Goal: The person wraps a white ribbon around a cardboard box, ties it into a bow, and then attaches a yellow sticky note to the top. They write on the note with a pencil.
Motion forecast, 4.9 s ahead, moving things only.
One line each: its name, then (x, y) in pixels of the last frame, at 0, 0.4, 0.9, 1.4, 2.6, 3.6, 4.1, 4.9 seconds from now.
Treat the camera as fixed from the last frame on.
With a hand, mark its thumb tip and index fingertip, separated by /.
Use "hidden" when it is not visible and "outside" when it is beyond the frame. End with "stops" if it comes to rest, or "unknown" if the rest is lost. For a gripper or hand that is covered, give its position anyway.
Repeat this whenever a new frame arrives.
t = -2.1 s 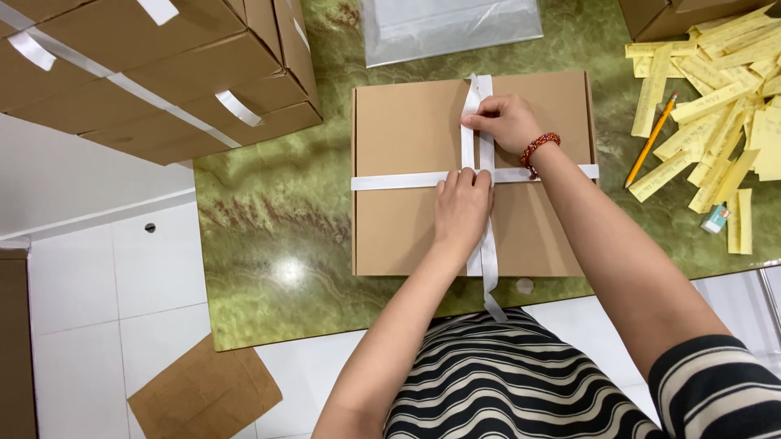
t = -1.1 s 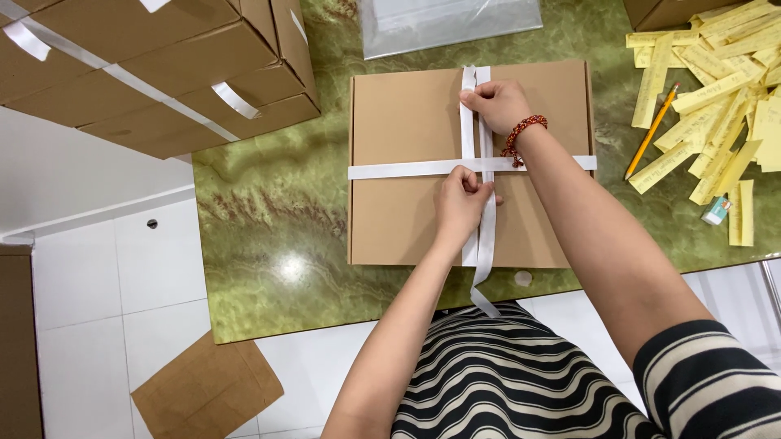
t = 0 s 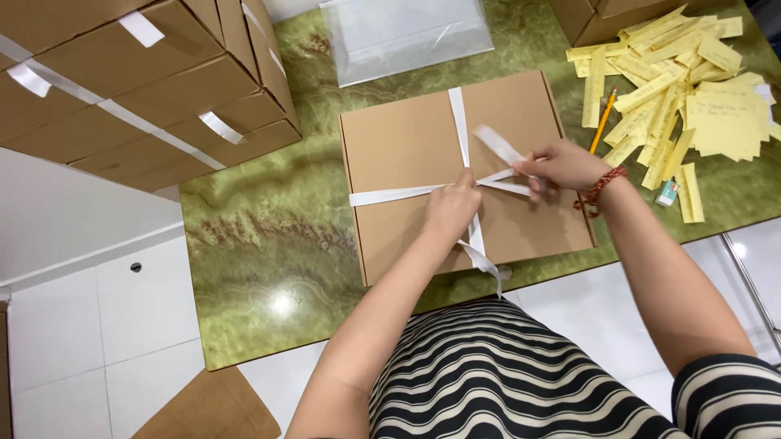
white ribbon: (473, 183) (479, 182) (475, 185) (472, 185) (454, 207) stops
flat cardboard box: (461, 177) (461, 177) (461, 177) (461, 177) (453, 207) (446, 204) stops
left hand: (465, 194)/(469, 194) (465, 192)/(467, 194) (462, 193)/(465, 192) (460, 193)/(465, 189) (443, 187)/(443, 193) (452, 203)/(458, 199) (456, 211)/(464, 197) (460, 207)/(446, 197)
right hand: (518, 167)/(518, 177) (557, 167)/(570, 161) (498, 196)/(511, 191) (499, 191)/(502, 199) (488, 205)/(488, 218) (462, 207)/(453, 207) (457, 208)/(447, 200) (458, 215)/(464, 201)

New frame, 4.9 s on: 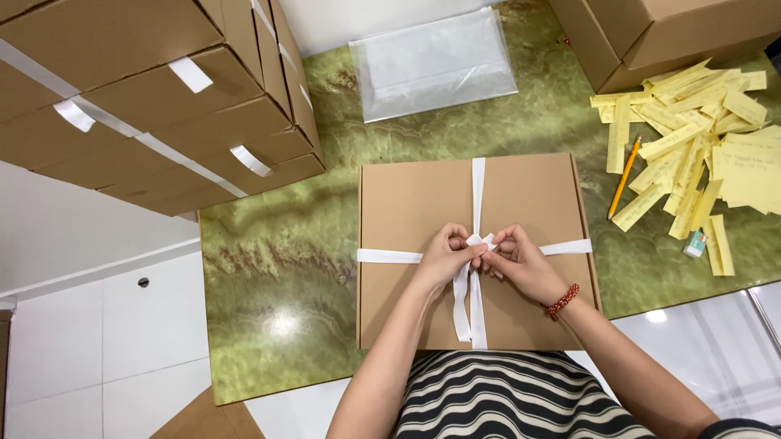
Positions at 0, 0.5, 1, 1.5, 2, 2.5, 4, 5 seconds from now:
white ribbon: (480, 246) (485, 261) (490, 254) (489, 249) (490, 254) (487, 251) (487, 249) (504, 245)
left hand: (486, 248)/(472, 236) (489, 265)/(485, 249) (492, 262)/(491, 270) (491, 257)/(489, 269) (477, 265)/(487, 246) (454, 267)/(457, 258) (477, 270)/(482, 266) (506, 248)/(504, 241)
right hand: (484, 255)/(491, 241) (499, 257)/(500, 237) (508, 235)/(495, 227) (502, 256)/(491, 253) (510, 255)/(508, 250) (544, 239)/(541, 237) (513, 222)/(515, 217) (543, 248)/(541, 243)

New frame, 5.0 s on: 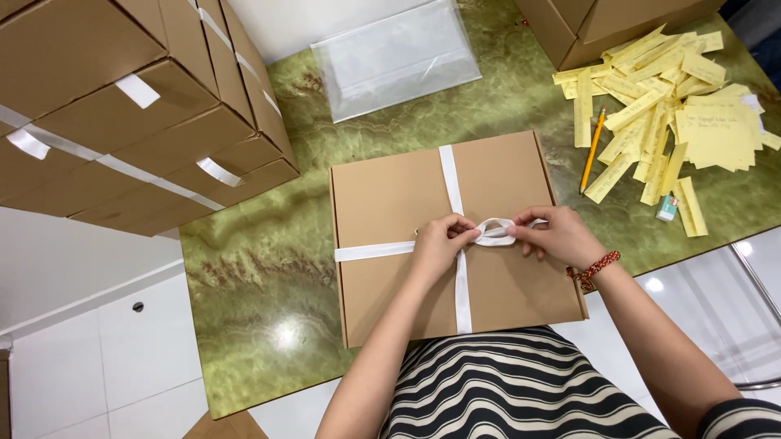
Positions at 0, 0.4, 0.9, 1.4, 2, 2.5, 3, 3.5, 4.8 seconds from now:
white ribbon: (476, 234) (476, 234) (471, 236) (475, 240) (463, 238) (469, 239) (460, 240) (458, 240) (448, 203)
flat cardboard box: (451, 237) (451, 237) (451, 237) (451, 237) (451, 237) (451, 237) (451, 237) (451, 237) (433, 212)
left hand: (478, 236)/(475, 230) (469, 234)/(467, 232) (467, 223)/(464, 227) (478, 254)/(475, 246) (457, 255)/(453, 244) (460, 251)/(465, 250) (457, 257)/(451, 246) (441, 255)/(435, 246) (547, 238)/(545, 235)
right hand: (513, 232)/(512, 227) (516, 228)/(511, 229) (524, 248)/(521, 244) (514, 222)/(512, 222) (516, 221)/(518, 219) (491, 209)/(485, 201) (491, 205)/(492, 197) (492, 235)/(492, 224) (555, 201)/(549, 193)

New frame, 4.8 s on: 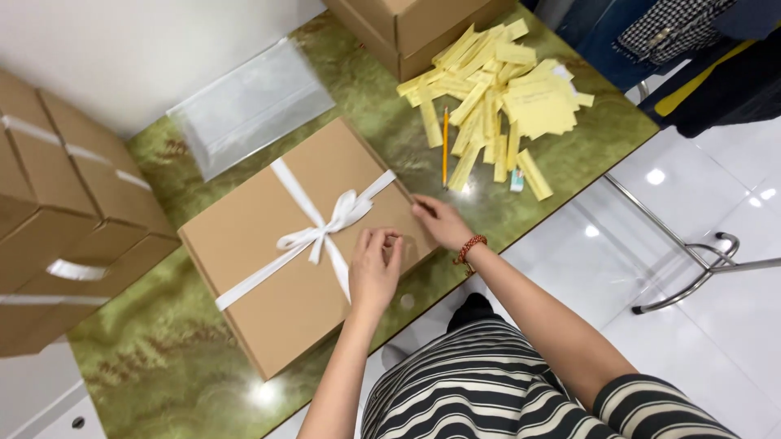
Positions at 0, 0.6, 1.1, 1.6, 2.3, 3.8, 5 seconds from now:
flat cardboard box: (311, 241) (320, 228) stops
yellow sticky note: hidden hidden hidden hidden (531, 78) (531, 75) (556, 73)
orange pencil: (445, 148) (451, 126) stops
folded yellow paper strip: (535, 174) (529, 166) (505, 77) (438, 76) stops
left hand: (399, 241)/(398, 238) (480, 146)/(478, 145) (470, 133)/(468, 133) (479, 130)/(476, 130) (530, 96)/(508, 101) (535, 95)/(527, 82) (558, 76)/(560, 57)
right hand: (413, 201)/(411, 195) (533, 180)/(541, 172) (504, 70)/(513, 65) (545, 94)/(545, 86) (558, 103)/(566, 91) (562, 84)/(563, 78) (561, 78)/(566, 66)

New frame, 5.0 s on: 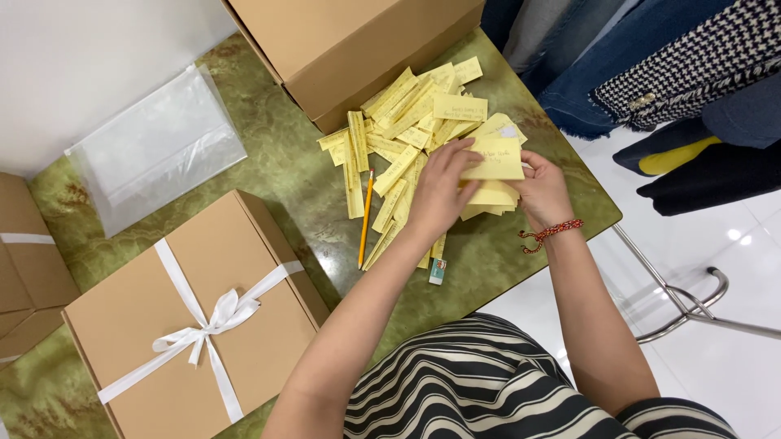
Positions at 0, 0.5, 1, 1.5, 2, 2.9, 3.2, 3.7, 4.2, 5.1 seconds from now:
yellow sticky note: (492, 159) (408, 130) (325, 172) (274, 259) (127, 362) (127, 368) (134, 368) (149, 377) (161, 387) (168, 396)
yellow sticky note with handwriting: (492, 193) (485, 175) (493, 166) stops
left hand: (480, 182)/(483, 159) (396, 155)/(392, 145) (328, 208)/(315, 195) (194, 315)/(147, 281) outside outside/(21, 411) (30, 436)/(32, 406) outside/(57, 416) outside/(79, 432) outside/(92, 433)
right hand: (491, 174)/(503, 152) (489, 175)/(513, 151) (380, 213)/(382, 180) (295, 257)/(295, 249) (109, 407)/(96, 332) (84, 395)/(76, 372) (81, 403)/(70, 377) (100, 407)/(94, 383) (103, 419)/(109, 404) (99, 427)/(105, 413)

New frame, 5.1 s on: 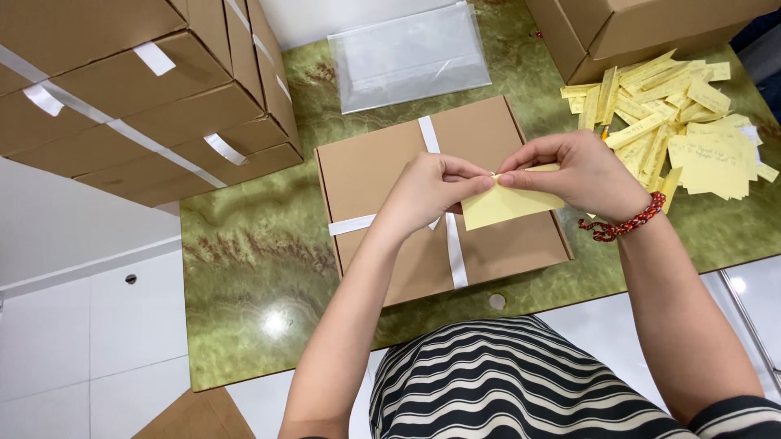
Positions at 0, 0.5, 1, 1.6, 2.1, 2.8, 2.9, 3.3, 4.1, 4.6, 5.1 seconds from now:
yellow sticky note: (510, 200) (506, 203) (503, 211) (502, 213) (500, 211) (497, 210) (502, 214) (515, 227) (487, 229) (500, 219) (496, 220)
orange pencil: (604, 142) (604, 142) (604, 142) (604, 142) (604, 142) (604, 142) (604, 142) (604, 142) (594, 162) (625, 169) (591, 194)
left hand: (492, 180)/(496, 185) (487, 184)/(491, 188) (503, 191)/(499, 189) (497, 193)/(501, 186) (493, 185)/(498, 183) (460, 199)/(464, 197) (464, 196)/(468, 194) (491, 205)/(491, 205) (458, 220)/(453, 222) (468, 224)/(464, 219) (465, 235)/(447, 204)
right hand: (501, 183)/(500, 177) (518, 183)/(513, 177) (515, 184)/(512, 185) (507, 189)/(501, 180) (505, 187)/(499, 182) (521, 187)/(518, 189) (511, 193)/(509, 191) (508, 206)/(505, 203) (575, 189)/(579, 200) (577, 185)/(585, 182) (531, 192)/(528, 189)

